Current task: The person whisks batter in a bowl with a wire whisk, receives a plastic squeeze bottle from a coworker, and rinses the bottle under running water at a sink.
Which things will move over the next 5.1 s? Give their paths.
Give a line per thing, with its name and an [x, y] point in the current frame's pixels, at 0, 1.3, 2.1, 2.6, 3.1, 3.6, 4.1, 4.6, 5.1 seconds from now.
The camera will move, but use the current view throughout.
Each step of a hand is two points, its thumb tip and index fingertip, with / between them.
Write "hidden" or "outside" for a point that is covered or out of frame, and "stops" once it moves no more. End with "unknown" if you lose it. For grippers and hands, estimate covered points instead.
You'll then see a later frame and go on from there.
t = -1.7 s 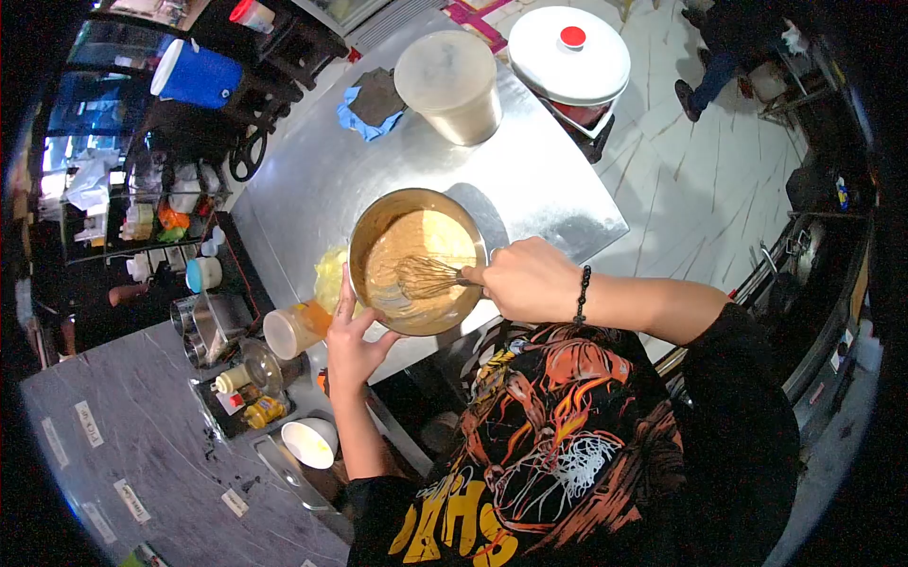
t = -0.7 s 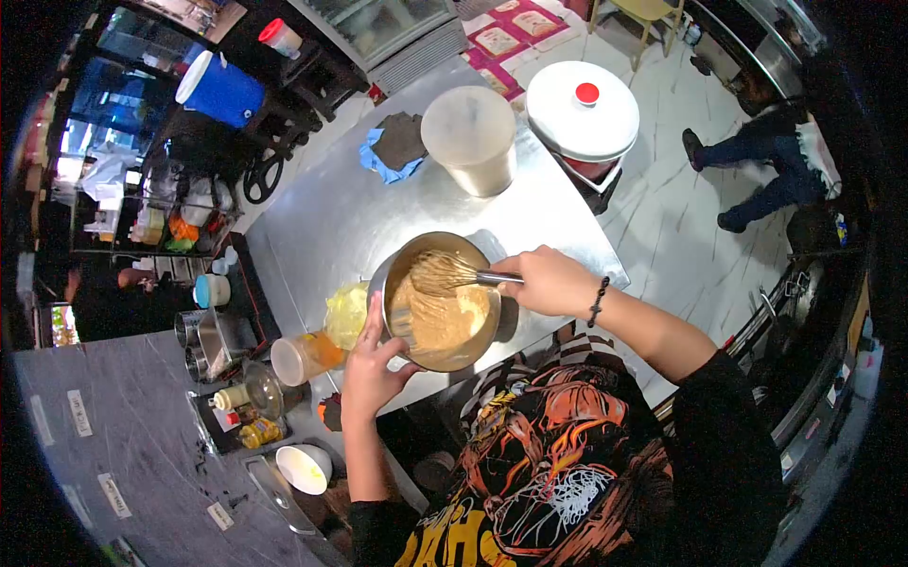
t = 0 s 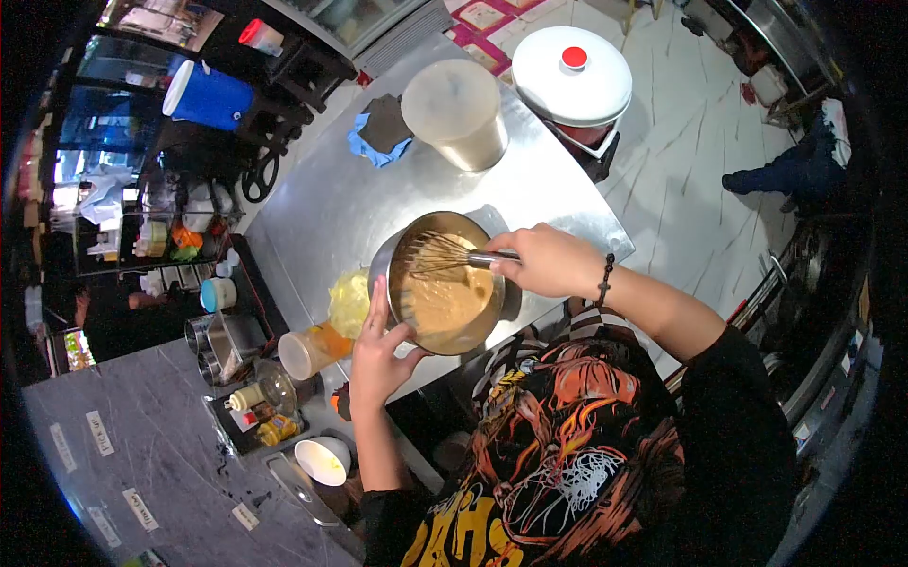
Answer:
steel mixing bowl: [443, 282] [439, 281] [441, 284] [433, 285] [433, 281] [436, 282] [430, 283] [419, 291] [417, 304]
wire whisk: [457, 257] [433, 270] [426, 308] [431, 306] [443, 322] [428, 311] [464, 315] [478, 279] [495, 288]
left hand: [423, 345]/[412, 332] [415, 346]/[404, 332] [416, 345]/[402, 331] [407, 348]/[397, 329] [410, 345]/[396, 328] [412, 344]/[399, 331] [409, 347]/[397, 332] [405, 350]/[391, 338] [404, 356]/[388, 341]
right hand: [499, 264]/[493, 249] [493, 297]/[483, 282] [492, 329]/[482, 317] [485, 320]/[466, 305] [513, 331]/[510, 331] [505, 330]/[495, 318] [522, 323]/[510, 318] [506, 306]/[503, 300] [487, 354]/[482, 340]

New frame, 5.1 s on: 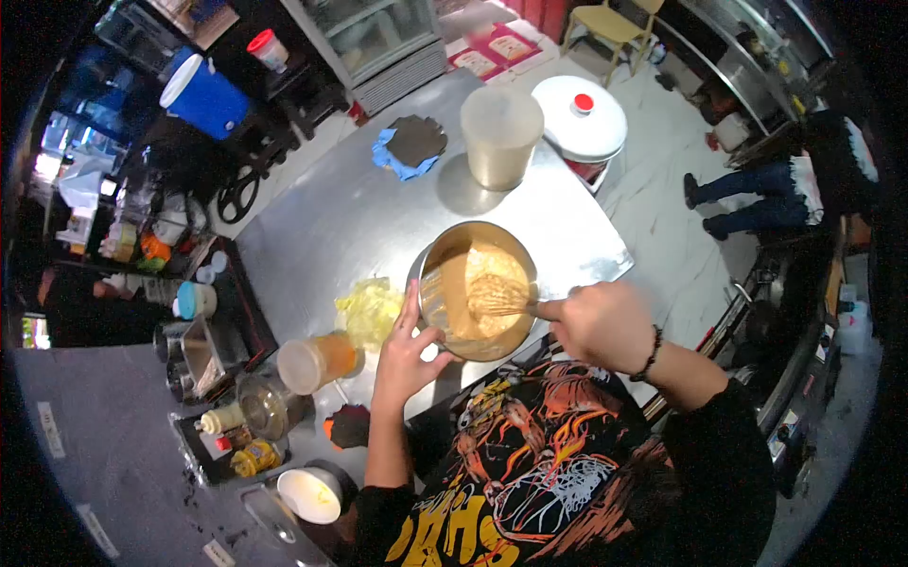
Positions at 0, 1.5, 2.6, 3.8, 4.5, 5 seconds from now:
steel mixing bowl: [477, 291] [542, 297] [493, 273] [488, 279] [494, 279] [496, 277]
wire whisk: [514, 301] [538, 243] [538, 243] [525, 284] [523, 254] [537, 270]
left hand: [450, 351]/[437, 335] [558, 363]/[536, 353] [455, 335]/[435, 317] [480, 338]/[466, 331] [484, 338]/[468, 330] [406, 373]/[390, 366]
right hand: [566, 321]/[557, 311] [682, 362]/[685, 308] [558, 264]/[554, 248] [544, 249]/[554, 266] [543, 218]/[556, 236] [564, 212]/[567, 196]

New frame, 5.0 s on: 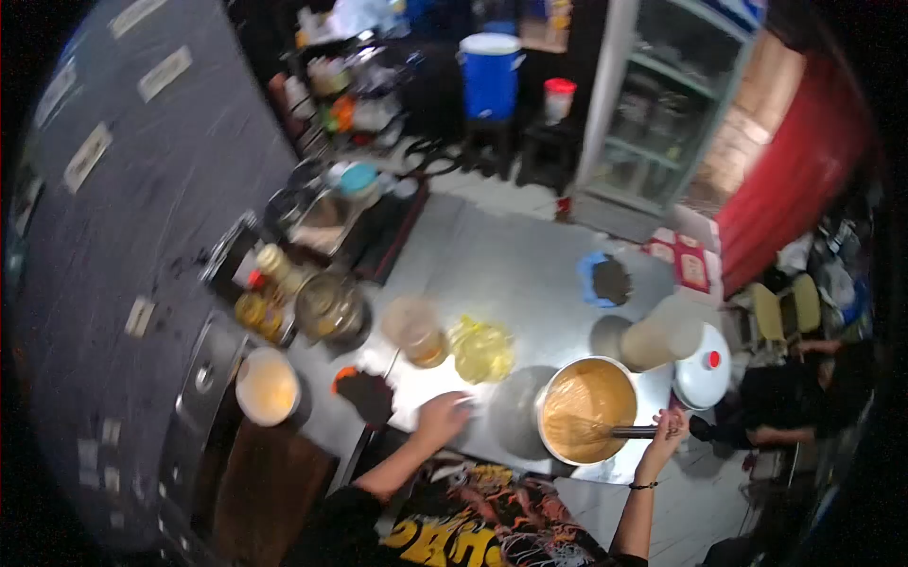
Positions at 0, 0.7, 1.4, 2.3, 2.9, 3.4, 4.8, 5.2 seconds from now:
left hand: [471, 407]/[465, 392] [387, 394]/[357, 371] [440, 436]/[434, 421] [507, 524]/[501, 510] [441, 546]/[439, 541] [455, 524]/[449, 514] [361, 379]/[357, 373] [417, 348]/[415, 335]
right hand: [663, 412]/[671, 404] [709, 314]/[734, 285] [705, 422]/[723, 407] [605, 544]/[607, 543] [595, 541]/[598, 540] [604, 545]/[607, 543] [636, 498]/[635, 502] [688, 472]/[693, 469]

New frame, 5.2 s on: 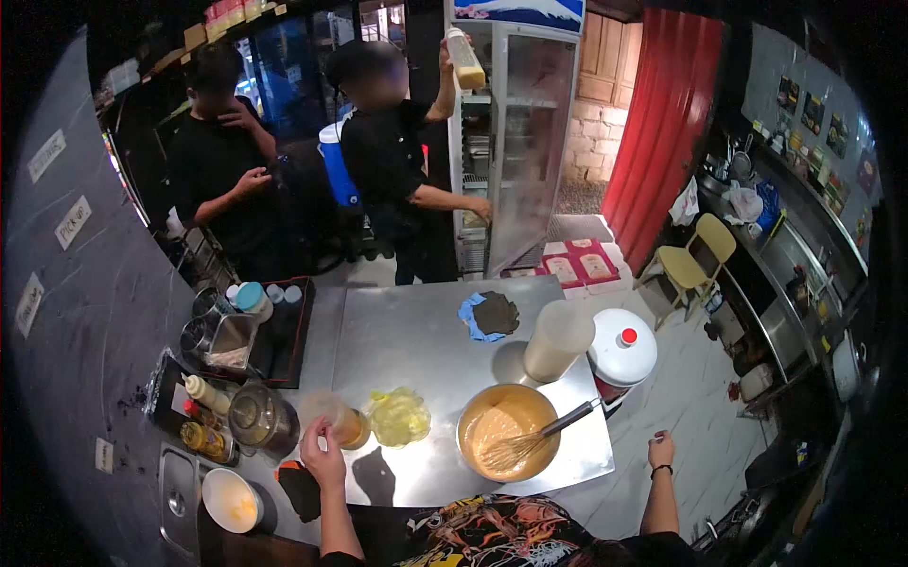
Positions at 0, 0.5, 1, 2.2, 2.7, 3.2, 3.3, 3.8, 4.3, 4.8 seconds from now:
large translucent squeeze bottle: [464, 60] [464, 60] [464, 60] [291, 250] [274, 330] [718, 421] [749, 426] [797, 457] [808, 428] [760, 396]
cream nozzle bottle cap: [454, 34] [454, 34] [454, 34] [329, 189] [482, 211] [757, 339] [773, 349] [802, 390] [773, 363] [795, 346]
left hand: [328, 428]/[322, 417] [391, 434]/[378, 422] [380, 484]/[364, 470] [376, 480]/[367, 465] [429, 371]/[372, 336] [624, 473]/[622, 415] [646, 477]/[645, 424] [688, 529]/[700, 485] [683, 485]/[673, 440] [660, 481]/[649, 422]
right hand: [654, 438]/[658, 433] [649, 284]/[651, 272] [517, 183]/[528, 172] [320, 212]/[344, 181] [423, 253]/[462, 203] [741, 348]/[745, 347] [758, 354]/[758, 353] [791, 407]/[770, 389] [753, 365]/[743, 356] [767, 333]/[740, 299]

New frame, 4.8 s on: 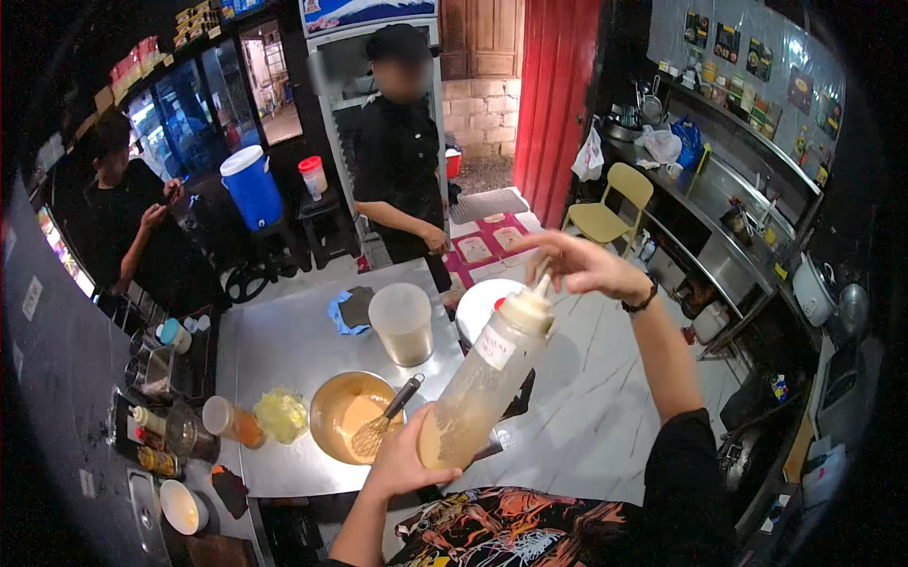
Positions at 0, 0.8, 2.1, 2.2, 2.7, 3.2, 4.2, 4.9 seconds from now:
large translucent squeeze bottle: [482, 386] [495, 388] [465, 419] [461, 420] [454, 440] [415, 437] [721, 249] [748, 209]
cream nozzle bottle cap: [529, 308] [543, 323] [484, 362] [467, 373] [456, 370] [616, 348] [752, 308] hidden
left hand: [463, 473]/[444, 403] [467, 459]/[452, 400] [471, 446]/[445, 415] [466, 437]/[443, 406] [481, 435]/[463, 410] [467, 443]/[460, 423] [728, 274]/[721, 265] [755, 226]/[749, 216]
right hand: [560, 285]/[518, 247] [550, 335]/[534, 305] [490, 376]/[482, 350] [473, 385]/[463, 362] [457, 396]/[453, 364] [446, 402]/[433, 379] [740, 314]/[747, 316] [769, 260]/[774, 260]

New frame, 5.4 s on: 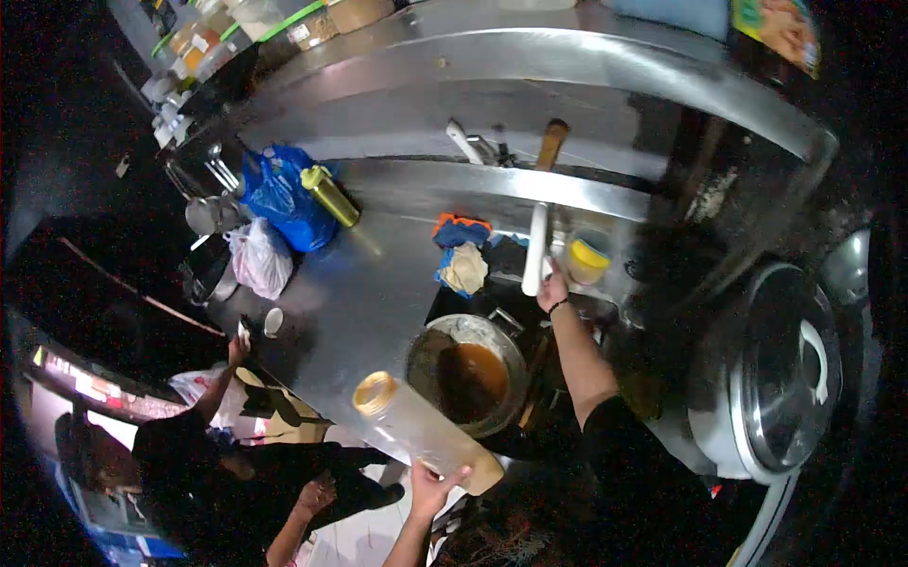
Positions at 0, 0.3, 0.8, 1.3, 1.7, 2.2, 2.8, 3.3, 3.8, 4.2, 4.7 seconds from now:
large translucent squeeze bottle: [427, 432] [500, 385] [532, 345] [532, 365] [545, 403] [543, 387] [533, 356] [539, 345] [546, 376] [534, 382] [528, 383]
yellow dish sponge: [589, 255] [589, 255] [589, 255] [589, 255] [589, 255] [578, 251] [576, 267] [578, 253] [542, 305] hidden hidden
left hand: [465, 462]/[430, 436] [527, 415]/[495, 386] [549, 376]/[520, 343] [538, 370]/[516, 338] [545, 367]/[540, 361] [544, 365]/[544, 355] [552, 357]/[524, 331] [560, 357]/[531, 322] [561, 365]/[543, 339] [548, 367]/[526, 339] [538, 353]/[548, 359]
right hand: [554, 253]/[543, 255] [532, 274]/[554, 252] [507, 326]/[522, 293] [514, 320]/[517, 298] [538, 333]/[530, 347] [569, 279]/[573, 287] [570, 234]/[579, 231] [567, 262]/[575, 256] [518, 303]/[526, 306] [535, 298]/[544, 294] [525, 297]/[528, 303]

